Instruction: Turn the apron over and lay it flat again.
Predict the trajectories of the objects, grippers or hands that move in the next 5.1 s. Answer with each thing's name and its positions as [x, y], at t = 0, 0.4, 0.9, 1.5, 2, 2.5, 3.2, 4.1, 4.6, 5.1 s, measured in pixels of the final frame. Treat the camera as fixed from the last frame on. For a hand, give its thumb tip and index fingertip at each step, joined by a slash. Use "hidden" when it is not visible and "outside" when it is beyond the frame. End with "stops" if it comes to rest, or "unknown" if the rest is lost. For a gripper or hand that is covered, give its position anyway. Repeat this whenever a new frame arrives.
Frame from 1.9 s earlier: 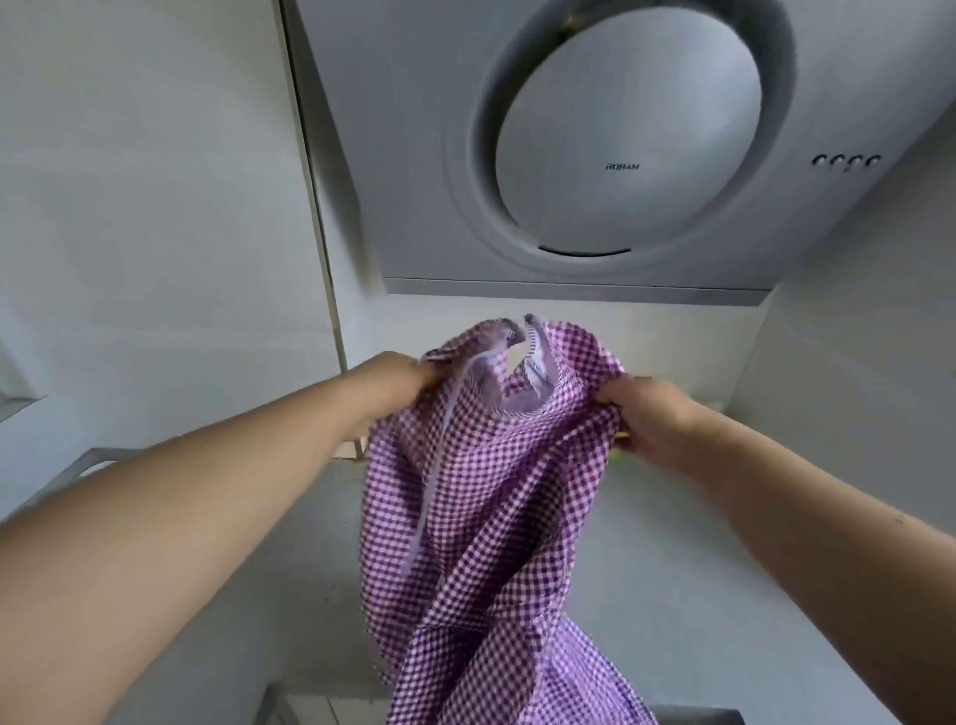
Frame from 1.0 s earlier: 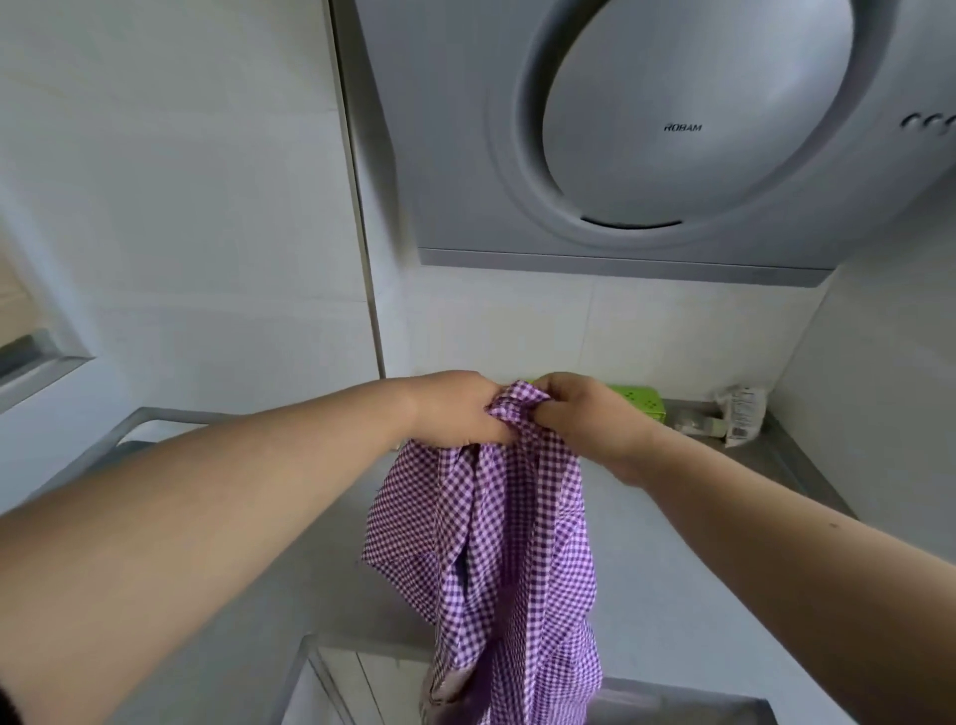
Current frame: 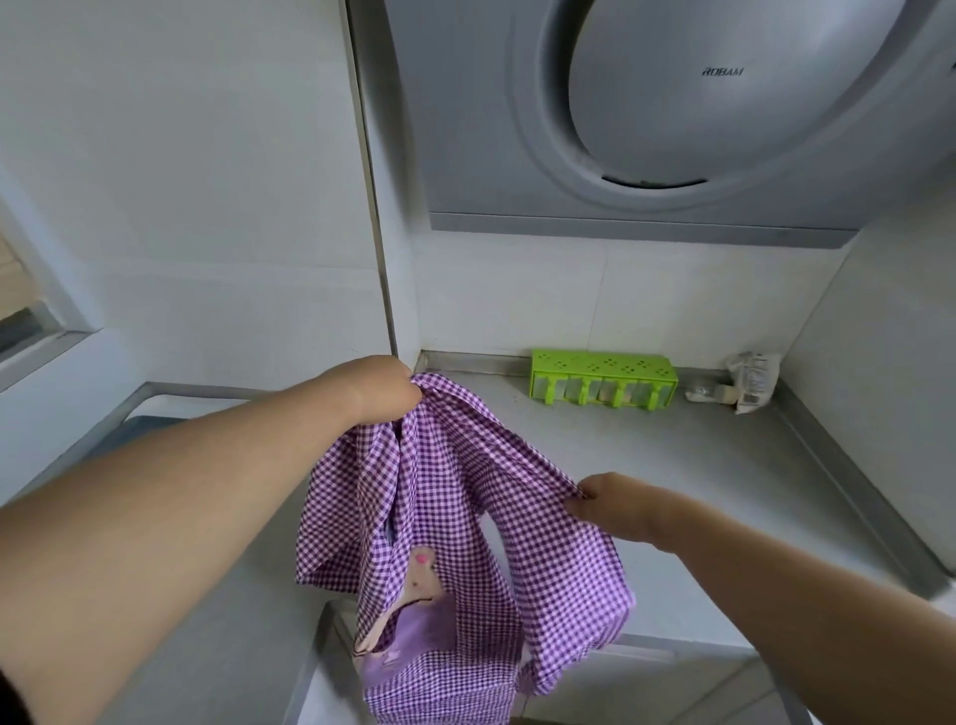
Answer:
purple gingham apron with bear pocket: [448, 538] [484, 525] [567, 495] [623, 498] [603, 514] [580, 511] [586, 512] [568, 502] [562, 498] [578, 504]
left hand: [418, 390]/[402, 414] [462, 388]/[449, 409] [549, 385]/[531, 397] [605, 407]/[588, 418] [535, 420]/[523, 420] [541, 400]/[537, 411] [549, 461]/[541, 471] [468, 492]/[465, 488] [390, 446]/[384, 447] [503, 417]/[496, 413]
right hand: [567, 499]/[570, 508] [618, 494]/[624, 510] [705, 474]/[713, 489] [695, 442]/[677, 425] [629, 467]/[647, 463] [610, 473]/[600, 436] [562, 470]/[578, 432] [551, 467]/[582, 431] [553, 466]/[586, 430] [586, 464]/[593, 437]

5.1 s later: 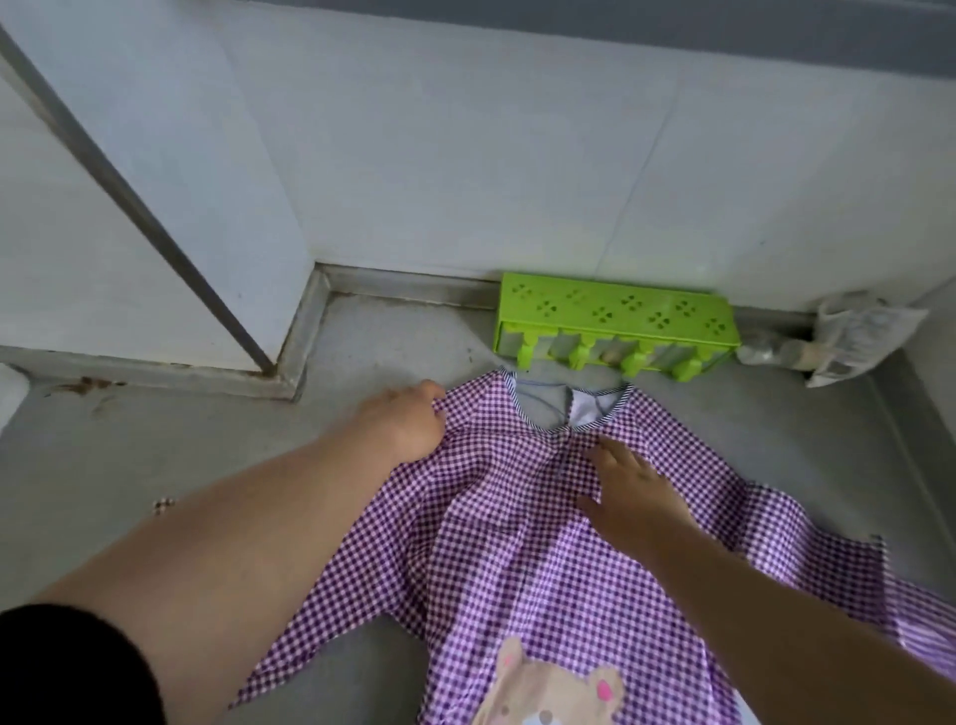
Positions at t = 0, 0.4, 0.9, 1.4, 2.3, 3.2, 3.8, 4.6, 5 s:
purple gingham apron with bear pocket: [553, 568] [561, 569] [564, 569] [555, 551] [529, 553] [559, 563] [554, 567] [545, 572] [545, 590]
left hand: [442, 408]/[435, 389] [533, 426]/[525, 417] [512, 399]/[499, 368] [439, 571]/[452, 483] [424, 571]/[410, 542] [450, 588]/[437, 590] [437, 604]/[424, 602] [390, 588]/[384, 582] outside
right hand: [573, 493]/[587, 438] [580, 506]/[586, 443] [572, 505]/[588, 434] [570, 490]/[576, 423] [510, 597]/[562, 516] [549, 702]/[583, 561] [546, 703]/[554, 588] [579, 684]/[576, 579] [575, 671]/[574, 570]

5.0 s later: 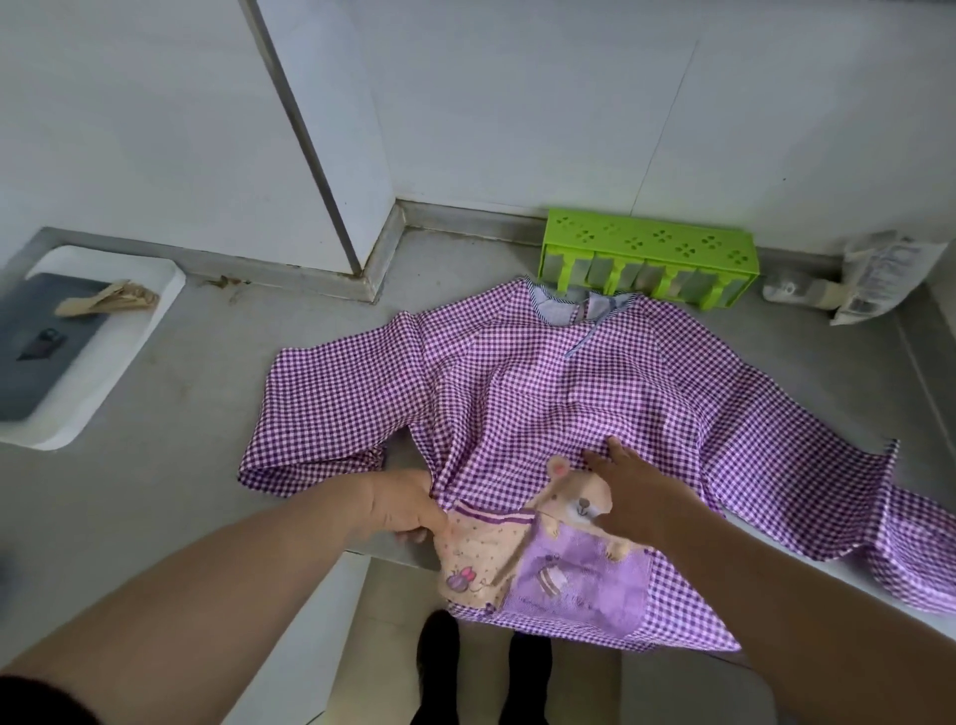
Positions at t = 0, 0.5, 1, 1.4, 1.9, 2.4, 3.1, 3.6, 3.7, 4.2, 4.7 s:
purple gingham apron with bear pocket: [560, 441] [556, 433] [548, 433] [547, 438] [545, 436] [540, 433] [535, 435] [531, 437] [529, 438] [525, 442] [536, 445]
left hand: [454, 534]/[446, 526] [449, 532]/[456, 514] [442, 533]/[445, 505] [429, 564]/[423, 556] [388, 601]/[372, 597] [391, 448]/[368, 410] [383, 486]/[390, 491] [352, 524]/[350, 539] [338, 516]/[345, 532] [416, 517]/[441, 469] [485, 543]/[506, 433]
right hand: [580, 505]/[587, 439] [569, 521]/[612, 433] [560, 505]/[578, 422] [553, 523]/[563, 425] [558, 518]/[567, 419] [536, 493]/[545, 446] [519, 508]/[543, 453] [522, 502]/[547, 445] [519, 498]/[547, 445] [541, 529]/[538, 460] [719, 554]/[747, 551]

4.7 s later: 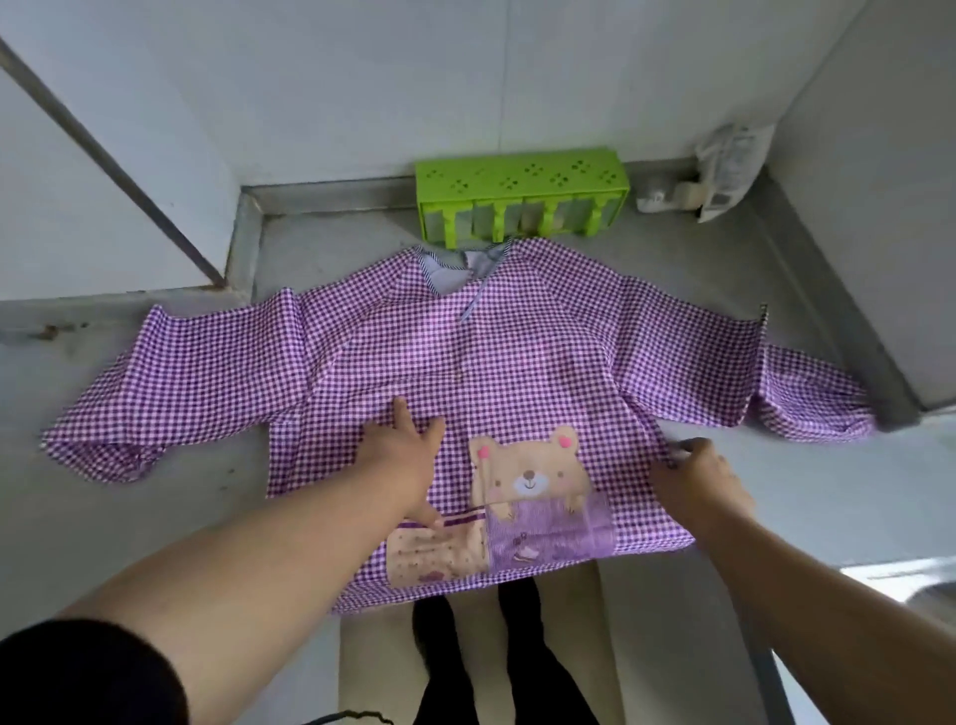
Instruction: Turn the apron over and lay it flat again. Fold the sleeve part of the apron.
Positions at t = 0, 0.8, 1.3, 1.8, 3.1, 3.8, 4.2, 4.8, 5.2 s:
purple gingham apron with bear pocket: [471, 411] [488, 408] [494, 404] [484, 405] [476, 407] [454, 409] [425, 399] [398, 396] [419, 397]
left hand: [444, 521]/[439, 408] [451, 525]/[455, 401] [435, 522]/[436, 405] [318, 453]/[264, 445] [348, 494]/[302, 398] [308, 444]/[290, 392] [161, 412]/[137, 357] [240, 428]/[243, 421] [243, 404]/[229, 383]
right hand: [657, 462]/[679, 451] [688, 444]/[665, 412] [677, 375]/[672, 361] [508, 461]/[503, 366] [489, 459]/[484, 349] [389, 414]/[391, 326] [385, 417]/[370, 314] [375, 416]/[358, 309] [377, 417]/[360, 312]

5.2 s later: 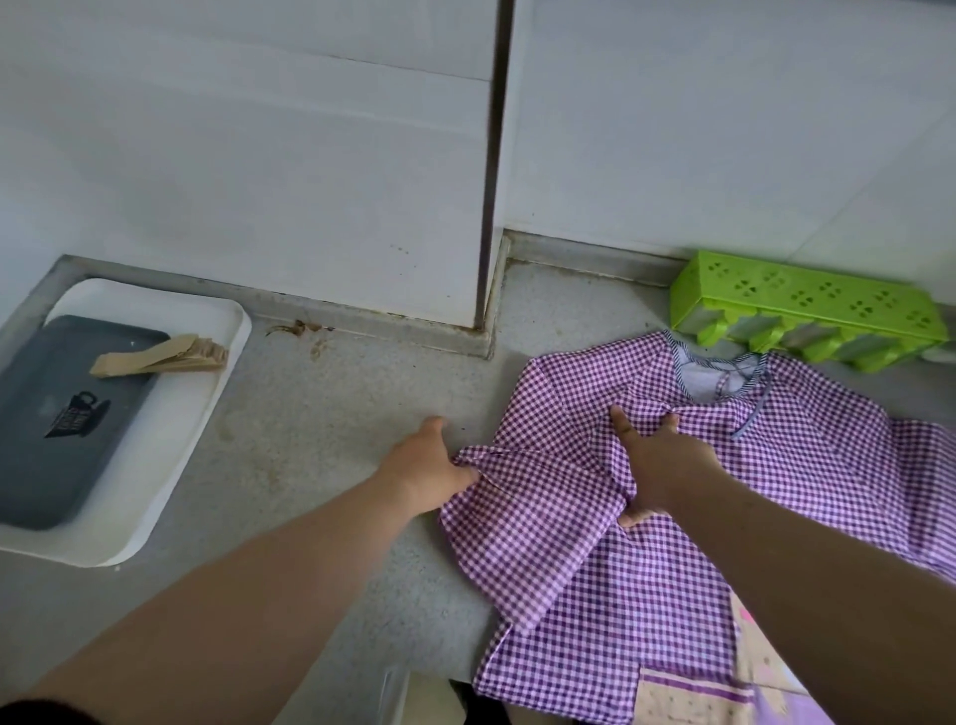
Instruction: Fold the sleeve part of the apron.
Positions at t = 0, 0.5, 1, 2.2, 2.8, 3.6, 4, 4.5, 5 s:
purple gingham apron with bear pocket: [680, 523] [675, 526] [679, 524] [675, 522] [685, 520] [655, 515] [653, 510] stops
left hand: [470, 464]/[447, 430] [272, 401]/[230, 375] [502, 501]/[486, 440] [602, 514]/[571, 406] [610, 518]/[574, 402] [477, 466]/[449, 434] [320, 461]/[312, 496] [361, 485]/[361, 524] [331, 434]/[242, 451]
right hand: [615, 525]/[610, 398] [616, 523]/[612, 398] [605, 511]/[618, 412] [727, 505]/[742, 428] [670, 506]/[672, 419] [578, 496]/[577, 408] [574, 500]/[569, 401] stops

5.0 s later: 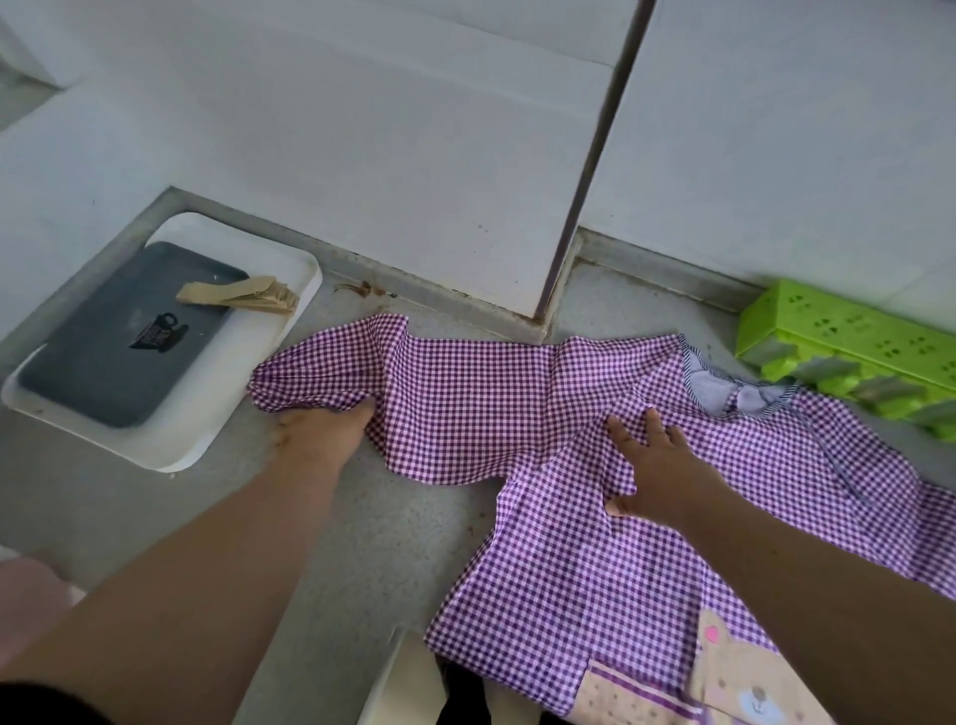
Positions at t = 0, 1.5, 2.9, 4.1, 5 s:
purple gingham apron with bear pocket: [680, 531] [711, 540] [706, 556] [719, 556] [744, 582]
left hand: [378, 394]/[294, 395] [513, 283]/[502, 284] [631, 513]/[619, 418] [632, 511]/[620, 414] [749, 556]/[748, 515]
right hand: [603, 505]/[613, 407] [655, 474]/[683, 420] [735, 528]/[733, 522] [809, 535]/[817, 484] outside

